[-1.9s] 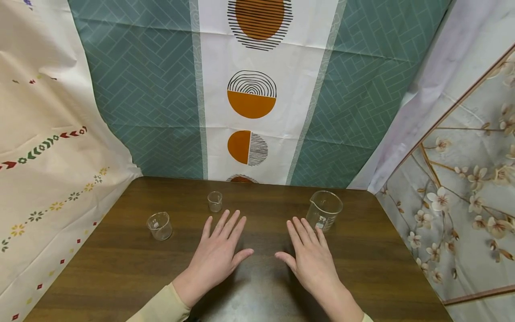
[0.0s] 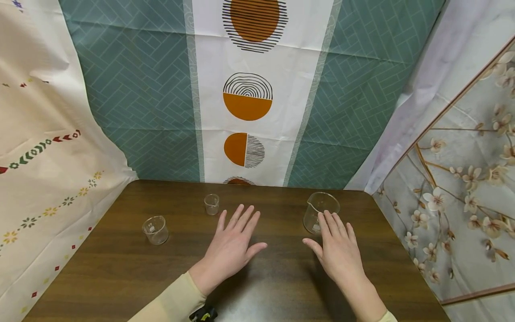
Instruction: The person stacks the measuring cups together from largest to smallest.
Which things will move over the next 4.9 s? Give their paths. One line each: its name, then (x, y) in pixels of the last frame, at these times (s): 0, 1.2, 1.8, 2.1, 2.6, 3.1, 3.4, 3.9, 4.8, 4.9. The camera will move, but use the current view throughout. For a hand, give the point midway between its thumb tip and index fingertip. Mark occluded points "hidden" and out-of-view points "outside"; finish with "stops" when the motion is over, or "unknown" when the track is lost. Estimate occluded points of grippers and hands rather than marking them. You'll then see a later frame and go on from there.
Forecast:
large glass beaker: (321, 214) (321, 214) (321, 213) (318, 214) (313, 215) (307, 217) (304, 218) (298, 221) (286, 226) (286, 227)
left hand: (260, 229) (277, 229) (281, 230) (281, 230) stops
right hand: (310, 228) (319, 222) (320, 222) (318, 223) (314, 225) (309, 227) (307, 228) (302, 231) (290, 240) (289, 240)

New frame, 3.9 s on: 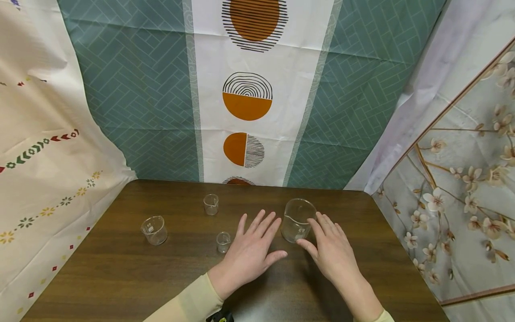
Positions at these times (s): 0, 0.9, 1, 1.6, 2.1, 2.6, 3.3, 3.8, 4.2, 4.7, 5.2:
large glass beaker: (298, 221) (285, 227) (285, 227) (280, 230) (277, 232) (274, 234) (271, 236) stops
right hand: (301, 231) (289, 240) (289, 241) (283, 245) (279, 248) (275, 252) (273, 254) (278, 230) (273, 226) stops

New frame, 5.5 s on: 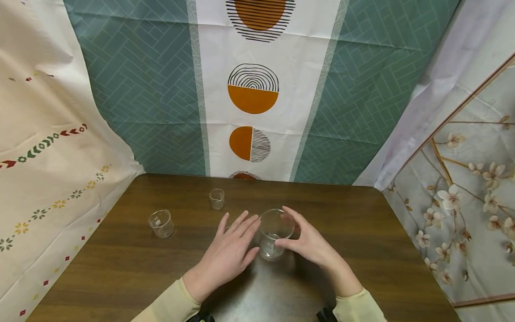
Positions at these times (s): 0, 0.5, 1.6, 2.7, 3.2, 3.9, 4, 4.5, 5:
left hand: (257, 236) (257, 234) (242, 227) (213, 218) (203, 216) (187, 213) (185, 212) (179, 211) (173, 210)

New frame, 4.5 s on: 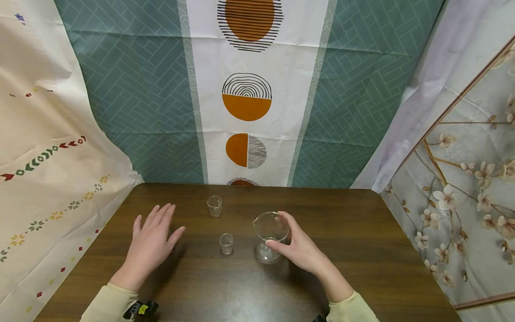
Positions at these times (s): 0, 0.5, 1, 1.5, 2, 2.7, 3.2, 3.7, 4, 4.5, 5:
left hand: (176, 218) (170, 217) (165, 217) (163, 219) (160, 220) (156, 225) (155, 228) (156, 228) (156, 228) (158, 231) (161, 228)

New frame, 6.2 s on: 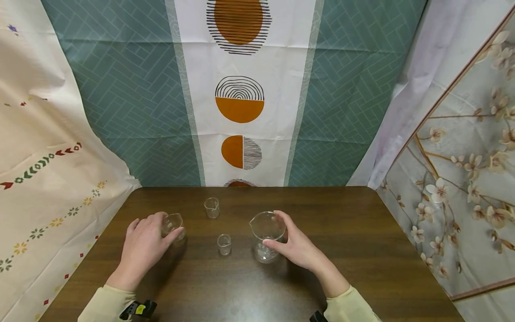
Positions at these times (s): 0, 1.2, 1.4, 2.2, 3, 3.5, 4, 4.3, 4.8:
medium glass beaker: (173, 228) (188, 224) (192, 223) (203, 221) (213, 220) (223, 220) (229, 219) (234, 219) (240, 219)
left hand: (171, 225) (187, 223) (190, 223) (202, 221) (212, 219) (222, 217) (229, 218) (234, 218) (239, 218)

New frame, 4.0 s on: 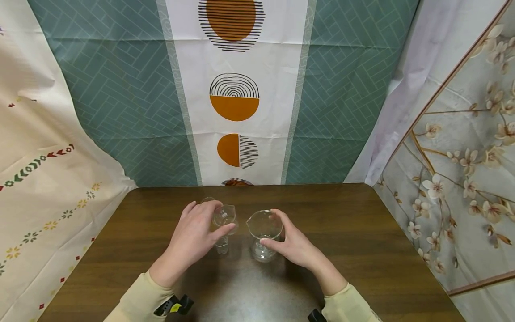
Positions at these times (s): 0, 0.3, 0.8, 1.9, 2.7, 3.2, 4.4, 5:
medium glass beaker: (225, 219) (231, 219) (236, 218) (246, 217) (255, 217) (260, 218) (264, 221) (266, 224)
left hand: (225, 218) (230, 218) (235, 218) (245, 216) (256, 215) (260, 217) (265, 220) (267, 222)

